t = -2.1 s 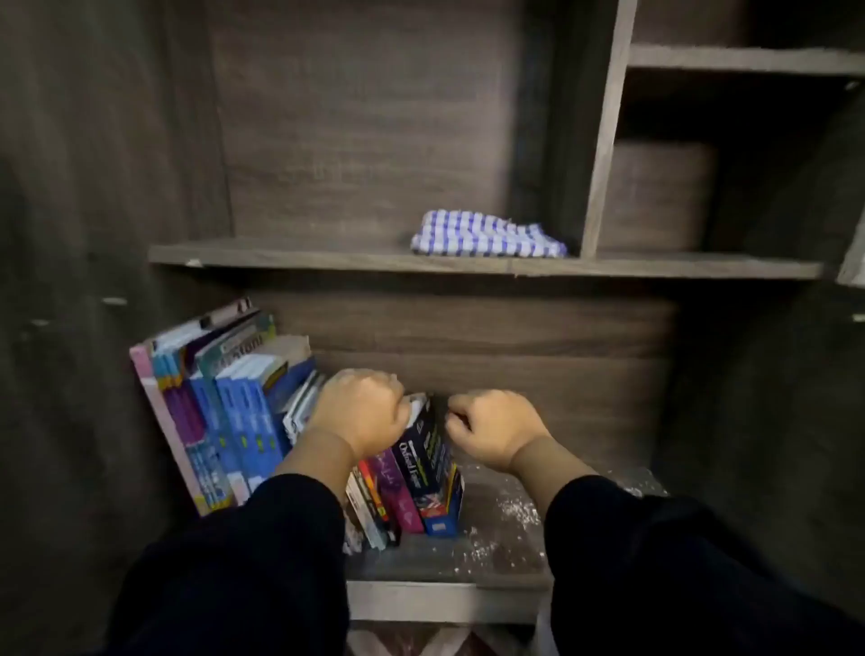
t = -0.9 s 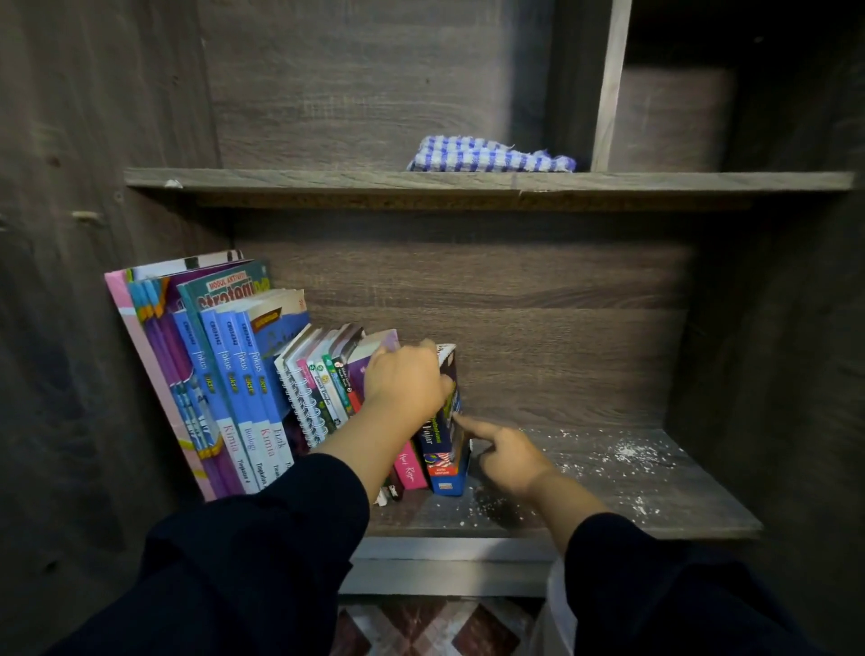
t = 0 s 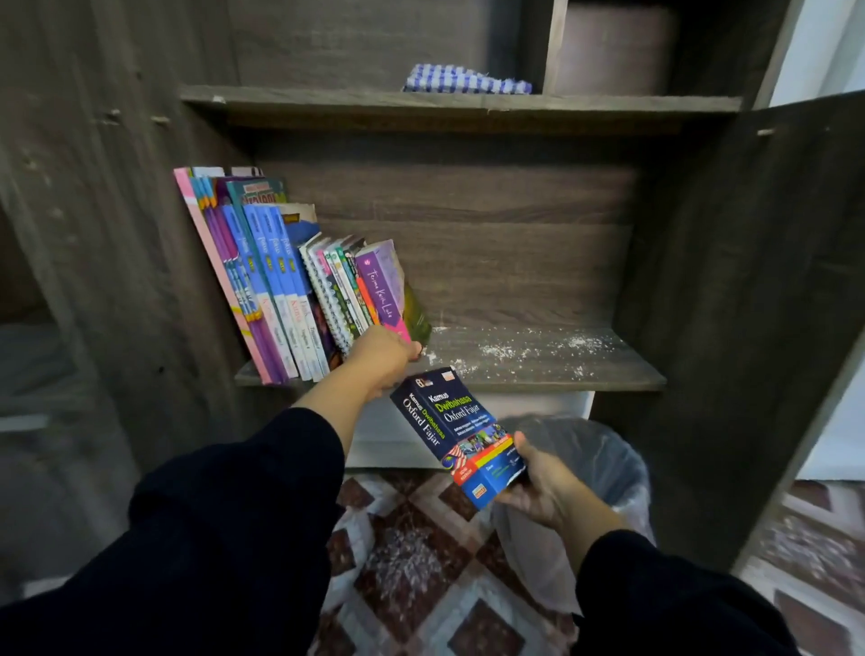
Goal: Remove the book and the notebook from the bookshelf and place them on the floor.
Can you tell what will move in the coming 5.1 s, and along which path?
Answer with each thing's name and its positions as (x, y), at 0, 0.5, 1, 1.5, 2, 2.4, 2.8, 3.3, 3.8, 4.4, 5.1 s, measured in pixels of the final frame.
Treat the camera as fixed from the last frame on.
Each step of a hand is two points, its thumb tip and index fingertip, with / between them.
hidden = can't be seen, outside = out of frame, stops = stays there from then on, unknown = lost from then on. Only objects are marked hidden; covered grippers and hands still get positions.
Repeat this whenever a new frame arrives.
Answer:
dark blue Oxford dictionary: (458, 437) (465, 500) (456, 519) (447, 527) (447, 527) (447, 527) (447, 527) (447, 527) (447, 527) hidden hidden
purple and green novel: (392, 293) (392, 293) (392, 293) (392, 293) (392, 293) (408, 293) (451, 341) (465, 490) (469, 533) (461, 546) (465, 553)
bunch of storybooks with red Cerita Hantu cover: (357, 284) (357, 284) (357, 284) (357, 284) (357, 284) (357, 284) (357, 284) (357, 284) (357, 284) (357, 284) (395, 311)
left hand: (418, 344)/(412, 357) (421, 353)/(424, 366) (427, 352)/(425, 361) (403, 335)/(403, 347) (387, 250)/(363, 246) (392, 248)/(383, 238) (405, 272)/(392, 263) (389, 350)/(386, 352) (392, 324)/(402, 331) (392, 326)/(405, 330) (358, 264)/(352, 256)
right hand: (511, 434)/(493, 450) (510, 511)/(496, 527) (492, 543)/(482, 554) (463, 554)/(462, 558) (453, 367)/(448, 378) (455, 359)/(451, 366) (496, 339)/(462, 362) (506, 481)/(500, 487) (482, 516)/(483, 528) (468, 531)/(468, 547) (449, 449)/(450, 461)

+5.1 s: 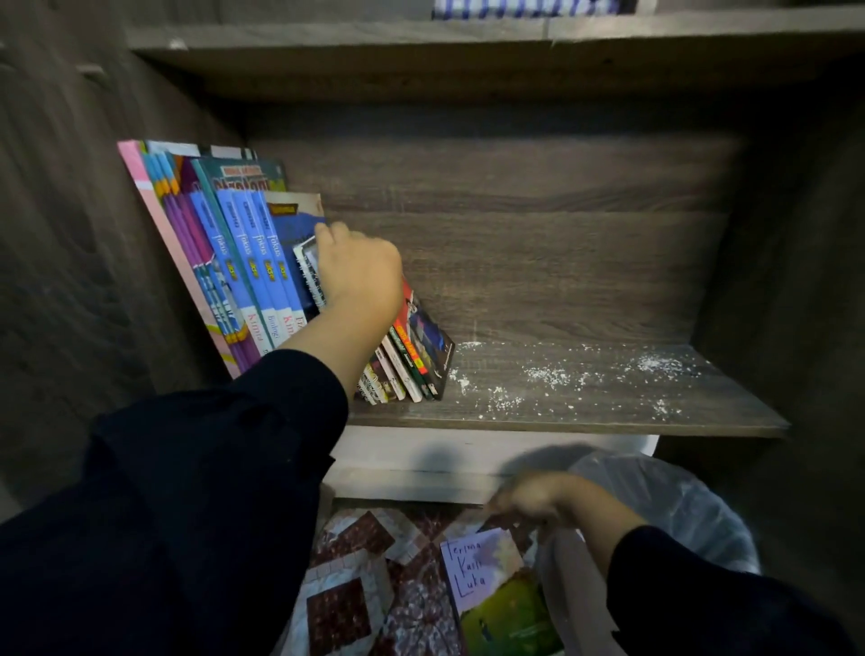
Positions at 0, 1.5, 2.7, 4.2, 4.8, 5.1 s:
bunch of storybooks with red Cerita Hantu cover: (416, 338) (459, 320) (483, 566) (495, 569) stops
bunch of lime-green comic and spiral notebooks: (376, 376) (376, 376) (376, 376) (376, 376) (362, 304) (375, 313)
left hand: (370, 269)/(363, 259) (434, 310)/(410, 280) (417, 567)/(421, 567) (416, 483)/(417, 493) (396, 341)/(343, 337) (392, 340)/(347, 336)
right hand: (487, 507)/(487, 521) (466, 349)/(515, 313) (521, 573)/(510, 555) (480, 508)/(477, 516) (451, 365)/(445, 366) (453, 369)/(444, 367)

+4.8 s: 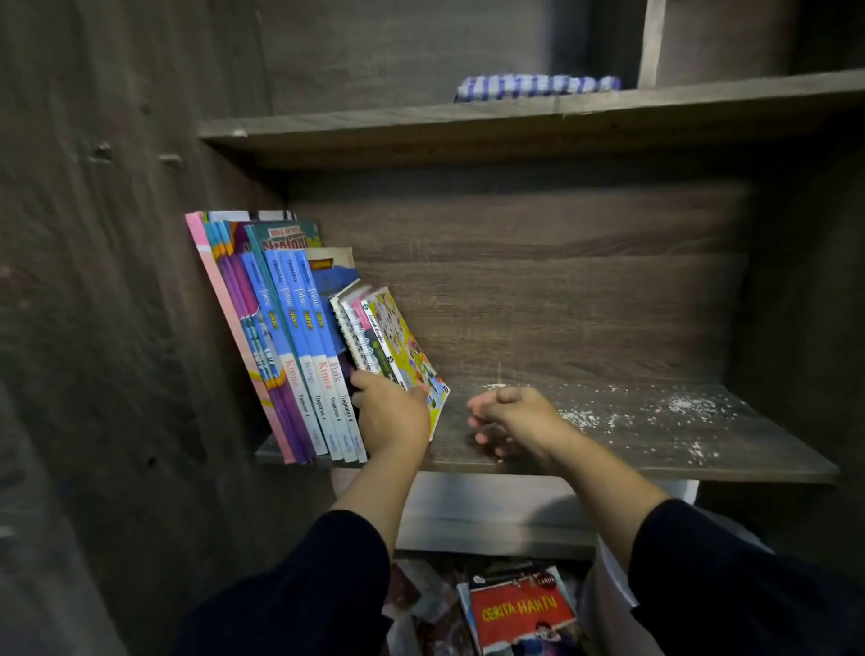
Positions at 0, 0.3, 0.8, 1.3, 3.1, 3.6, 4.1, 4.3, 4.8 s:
bunch of lime-green comic and spiral notebooks: (392, 349) (404, 357) (430, 358) (487, 368) (528, 628) (543, 640) (544, 632) stops
bunch of blue textbooks with Fizik cover: (322, 345) (322, 345) (322, 345) (322, 345) (322, 345) (322, 345) (322, 345) (322, 345) (346, 340)
left hand: (424, 384)/(373, 381) (419, 383)/(377, 380) (435, 368)/(393, 357) (454, 410)/(436, 358) outside outside/(506, 651) (456, 560)/(466, 560) (385, 451)/(396, 445) (357, 384)/(314, 375)
right hand: (478, 408)/(472, 408) (480, 411)/(471, 409) (500, 371)/(502, 391) (490, 389)/(520, 356) (541, 639)/(549, 626) (565, 628)/(575, 609) (533, 584)/(533, 587) (512, 514)/(503, 519) (468, 412)/(458, 404)

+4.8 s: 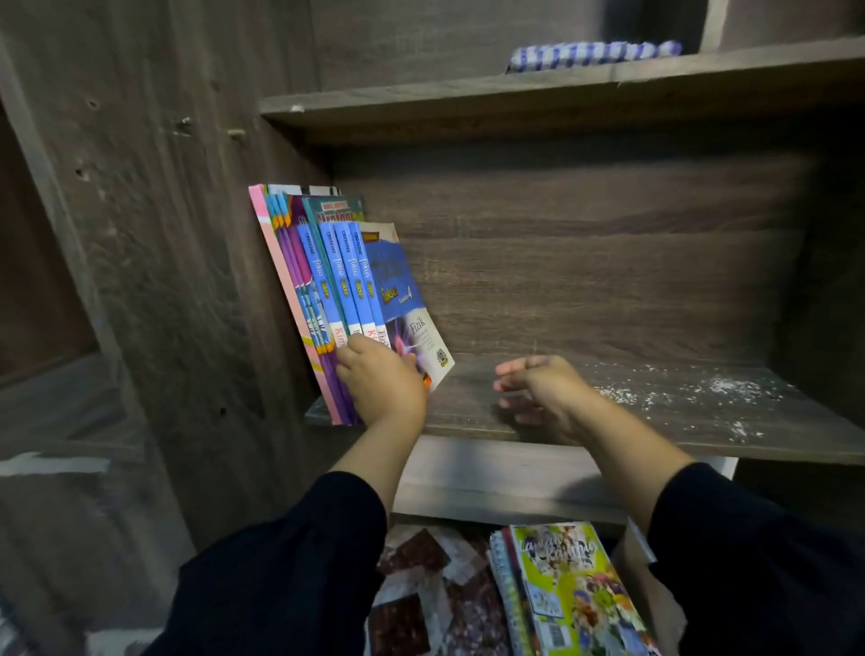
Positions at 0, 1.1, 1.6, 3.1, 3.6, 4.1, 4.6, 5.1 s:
bunch of blue textbooks with Fizik cover: (395, 308) (486, 310) (500, 451) hidden (434, 651) (428, 621) stops
bunch of blue textbooks with Biologi cover: (335, 284) (335, 284) (335, 284) (335, 284) (335, 284) (335, 284) (364, 299) (372, 297)
left hand: (401, 352)/(361, 343) (460, 317)/(476, 319) (445, 472)/(459, 475) unknown
right hand: (507, 382)/(499, 374) (633, 343)/(548, 360) (583, 469)/(565, 476) unknown

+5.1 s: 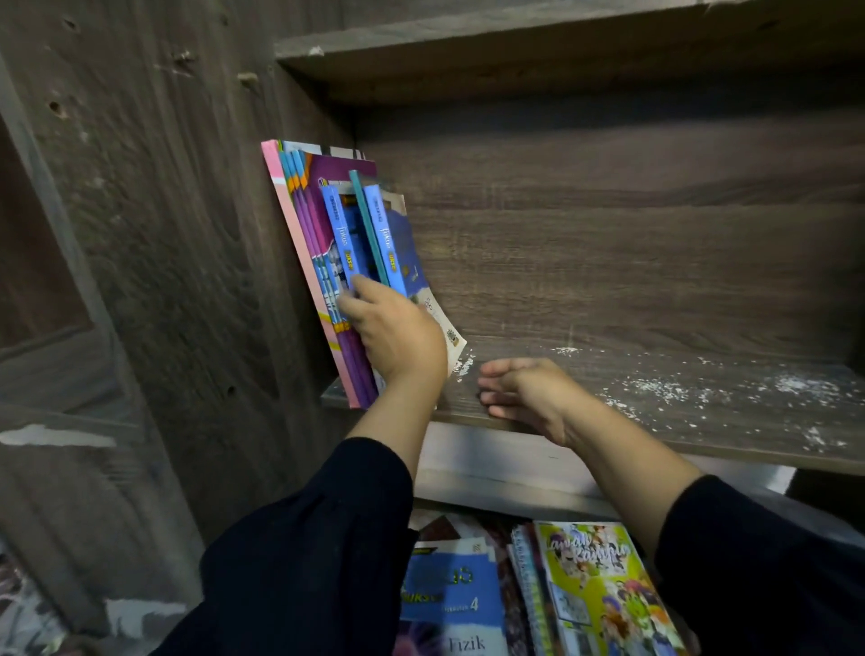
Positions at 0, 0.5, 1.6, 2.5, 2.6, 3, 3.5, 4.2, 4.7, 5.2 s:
bunch of blue textbooks with Biologi cover: (395, 271) (409, 288) (572, 274) (509, 308) (497, 346) (460, 488) (443, 593) (454, 619) (444, 602) (444, 602)
bunch of purple Buku Nota notebooks: (322, 264) (322, 264) (322, 264) (322, 264) (322, 264) (322, 264) (322, 264) (322, 264) (322, 264) (350, 263)
pink notebook: (309, 276) (309, 276) (309, 276) (309, 276) (309, 276) (309, 276) (309, 276) (309, 276) (309, 276) (296, 243)
left hand: (415, 302)/(358, 279) (409, 281)/(376, 275) (531, 272)/(516, 239) (488, 349)/(447, 304) (476, 398)/(438, 349) (420, 550)/(410, 503) (395, 602)/(394, 584) (383, 617)/(402, 573) (381, 435)/(374, 421) (349, 298)/(337, 308)
right hand: (492, 385)/(480, 373) (501, 399)/(491, 390) (603, 330)/(627, 297) (583, 368)/(607, 309) (574, 412)/(597, 350) (520, 584)/(540, 518) (483, 622)/(479, 597) (496, 605)/(489, 603) (464, 512)/(449, 509) (540, 368)/(521, 360)

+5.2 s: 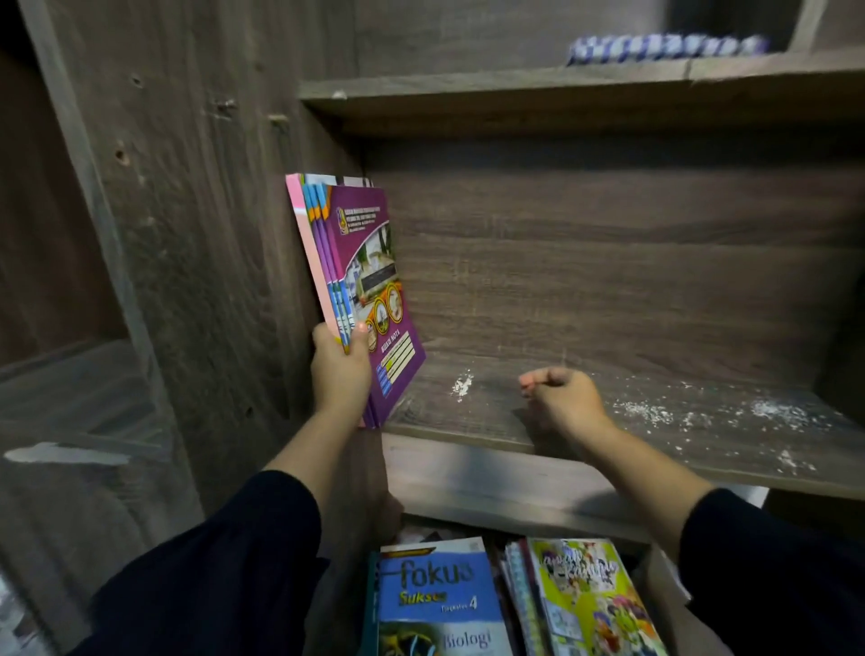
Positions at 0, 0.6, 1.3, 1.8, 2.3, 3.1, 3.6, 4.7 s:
bunch of purple Buku Nota notebooks: (372, 295) (373, 295) (494, 352) (542, 536) (522, 650) (571, 612) (508, 574) outside
pink notebook: (314, 271) (313, 268) (397, 287) (388, 458) (340, 563) (413, 636) (412, 598) (445, 591)
left hand: (361, 322)/(348, 331) (373, 323)/(340, 319) (471, 358)/(451, 332) (493, 472)/(462, 471) (409, 550)/(391, 593) (366, 537)/(369, 553) (364, 497)/(359, 497) (398, 522)/(401, 554)
right hand: (539, 392)/(522, 385) (533, 397)/(525, 389) (552, 368)/(555, 394) (614, 557)/(610, 586) outside (624, 608)/(631, 618) (513, 552)/(519, 554) (521, 568)/(516, 574)

